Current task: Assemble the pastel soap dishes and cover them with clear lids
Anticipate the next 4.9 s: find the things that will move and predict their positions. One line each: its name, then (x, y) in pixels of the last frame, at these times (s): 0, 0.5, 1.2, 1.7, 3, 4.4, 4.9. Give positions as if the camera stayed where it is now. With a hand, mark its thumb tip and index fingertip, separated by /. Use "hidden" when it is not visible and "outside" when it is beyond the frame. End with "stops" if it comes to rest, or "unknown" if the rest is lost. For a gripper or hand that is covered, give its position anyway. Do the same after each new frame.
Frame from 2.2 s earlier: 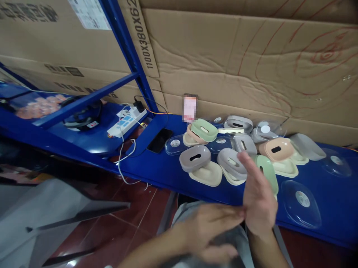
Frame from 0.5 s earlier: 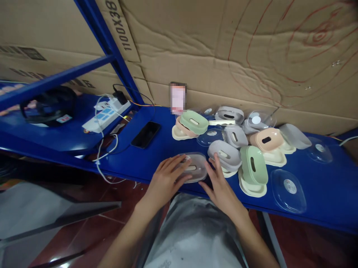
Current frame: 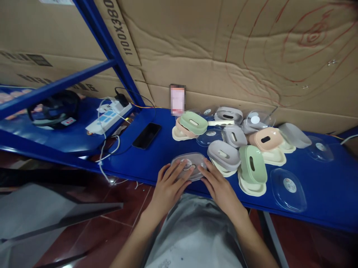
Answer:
gray slotted soap dish: (190, 167) (190, 168) (189, 168) (189, 166) (187, 166) (206, 177) (269, 180)
clear lid with sticker: (189, 165) (188, 166) (186, 166) (187, 164) (186, 164) (206, 175) (270, 177)
left hand: (188, 179)/(194, 168) (187, 180)/(192, 168) (186, 181)/(191, 167) (186, 180)/(191, 165) (182, 178)/(182, 161) (185, 192)/(177, 161) (217, 168)/(225, 159)
right hand: (205, 179)/(198, 164) (201, 179)/(196, 161) (202, 181)/(196, 166) (201, 180)/(199, 162) (200, 179)/(193, 164) (222, 189)/(225, 170) unknown

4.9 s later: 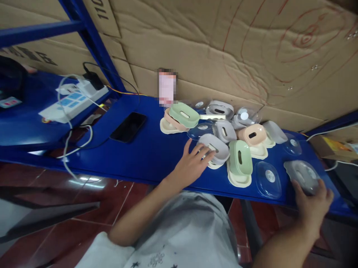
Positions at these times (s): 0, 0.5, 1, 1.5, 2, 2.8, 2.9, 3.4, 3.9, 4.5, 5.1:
gray slotted soap dish: (255, 173) (300, 173) stops
clear lid with sticker: (256, 170) (302, 170) stops
gray slotted soap dish: (214, 148) (177, 162) (169, 163) (171, 160) (170, 157) (194, 165) (195, 165) (196, 164) (187, 166) (185, 165) (188, 165)
cream soap dish base: (214, 164) (214, 164) (214, 164) (214, 164) (199, 165) (195, 166) (195, 165) (196, 164) (187, 166) hidden hidden
clear lid with sticker: (200, 131) (200, 131) (200, 131) (200, 131) (200, 131) (200, 131) (200, 131) (200, 131) (198, 143) (186, 163) (189, 163)
green slotted soap dish: (241, 157) (244, 156) (194, 155) (187, 145) (180, 137) (179, 144) (178, 143) (162, 139) stops
left hand: (208, 163)/(217, 154) (174, 177)/(182, 173) (167, 175)/(167, 166) (161, 177)/(162, 164) (161, 169)/(161, 163) (176, 167)/(181, 157) (169, 158)/(171, 147) (172, 163)/(178, 153) (177, 178)/(181, 169) (179, 178)/(175, 158) (181, 176)/(179, 157)

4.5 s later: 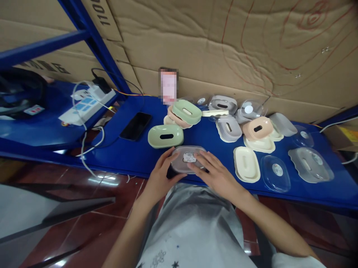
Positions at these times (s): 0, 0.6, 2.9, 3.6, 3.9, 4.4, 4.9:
gray slotted soap dish: (189, 160) (192, 159) (329, 164) stops
clear lid with sticker: (189, 158) (192, 157) (332, 162) stops
green slotted soap dish: (166, 136) (166, 136) (172, 144) (203, 156) (206, 155) (209, 153) (208, 146)
cream soap dish base: (247, 164) (247, 164) (247, 164) (214, 165) (215, 165) (223, 166) (209, 140)
clear lid with sticker: (276, 173) (276, 173) (276, 173) (276, 173) (276, 173) (277, 171) (233, 151)
left hand: (183, 172)/(179, 153) (186, 171)/(182, 152) (171, 156)/(174, 150) (200, 171)/(205, 163) (203, 172)/(206, 160) (204, 167)/(210, 160) (207, 155)/(210, 149)
right hand: (201, 173)/(187, 165) (200, 172)/(194, 159) (326, 176)/(339, 168) (223, 176)/(220, 162) (225, 171)/(224, 157) (259, 174)/(266, 163) (228, 161)/(227, 145)

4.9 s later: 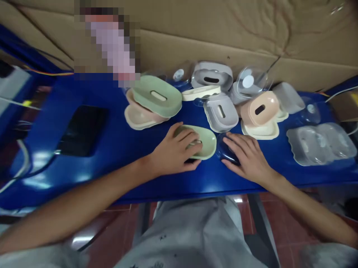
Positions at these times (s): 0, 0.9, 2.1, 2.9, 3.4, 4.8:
green slotted soap dish: (197, 142) (189, 128) (196, 139) (196, 145) (197, 136) (194, 140)
clear lid with sticker: (230, 150) (226, 137) (208, 137) (198, 142) (197, 134) (194, 137)
green slotted soap dish: (157, 95) (157, 95) (157, 95) (157, 95) (155, 96) (183, 119)
left hand: (196, 157)/(200, 147) (196, 150)/(200, 139) (195, 161)/(189, 115) (196, 164)/(201, 127) (162, 116)/(169, 103) (184, 138)/(192, 132)
right hand: (224, 159)/(221, 140) (231, 153)/(223, 152) (207, 153)/(205, 134) (199, 159)/(191, 142) (203, 154)/(195, 143) (230, 129)/(225, 121)

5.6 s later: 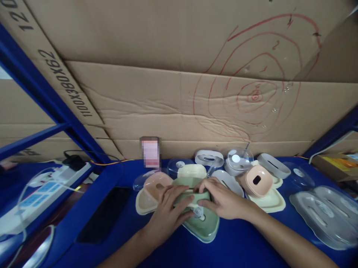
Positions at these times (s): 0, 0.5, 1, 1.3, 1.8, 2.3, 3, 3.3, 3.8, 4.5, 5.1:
green slotted soap dish: (190, 192) (195, 174) (215, 164) (226, 201) (220, 220) (221, 253) outside outside outside (197, 264) (197, 264)
peach slotted soap dish: (158, 185) (158, 185) (158, 185) (158, 191) (163, 210) (157, 215) (168, 233) (169, 226) stops
cream soap dish base: (147, 203) (147, 203) (147, 203) (146, 205) (142, 213) (138, 221) (145, 242) (136, 248) outside outside outside
cream soap dish base: (192, 173) (195, 191) (191, 181) stops
left hand: (191, 209)/(192, 199) (188, 207)/(196, 197) (179, 198)/(187, 188) (154, 201)/(164, 193) (152, 215)/(162, 199) (140, 231)/(140, 207) (146, 245)/(148, 224) (132, 262)/(141, 233) outside outside (150, 195)/(150, 172)
right hand: (200, 203)/(202, 196) (208, 173)/(208, 172) (231, 165)/(222, 162) (242, 197)/(232, 194) (236, 205)/(223, 205) (234, 235)/(222, 236) outside outside outside outside outside

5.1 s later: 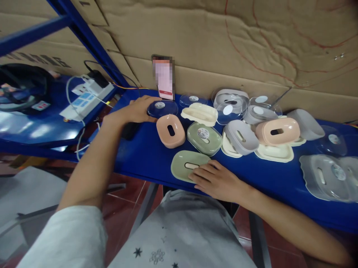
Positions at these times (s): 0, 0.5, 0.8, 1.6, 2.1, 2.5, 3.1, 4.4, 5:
green slotted soap dish: (191, 166) (192, 164) (192, 165) (182, 174) (142, 141) (136, 143) (132, 156) (160, 137) (160, 137)
peach slotted soap dish: (171, 130) (171, 130) (171, 130) (171, 130) (171, 130) (172, 128) (175, 139) (193, 161) (195, 169)
cream soap dish base: (191, 167) (192, 165) (193, 166) (182, 174) (143, 141) (140, 144) (132, 157) (161, 138) (161, 138)
clear lid with sticker: (162, 109) (152, 107) (185, 164) (182, 171) (140, 138) (135, 140) (130, 153) (159, 134) (159, 134)
gray slotted soap dish: (241, 136) (241, 136) (241, 136) (241, 136) (241, 136) (240, 135) (239, 134) (231, 136) (231, 136)
clear lid with sticker: (230, 110) (230, 110) (230, 110) (230, 110) (230, 110) (230, 110) (230, 110) (227, 110) (227, 167)
left hand: (161, 118)/(162, 99) (149, 118)/(145, 104) (173, 178)/(176, 159) (179, 183)/(180, 166) (149, 155)/(140, 138) (177, 146)/(185, 143) (139, 156)/(131, 140) (180, 172)/(185, 168) (190, 184)/(194, 169)
right hand: (195, 184)/(190, 176) (197, 184)/(190, 176) (198, 192)/(191, 177) (196, 189)/(189, 167) (211, 157)/(208, 146) (235, 139)/(235, 131) (230, 139)/(230, 128) (233, 116)/(227, 112) (228, 147)/(221, 142)

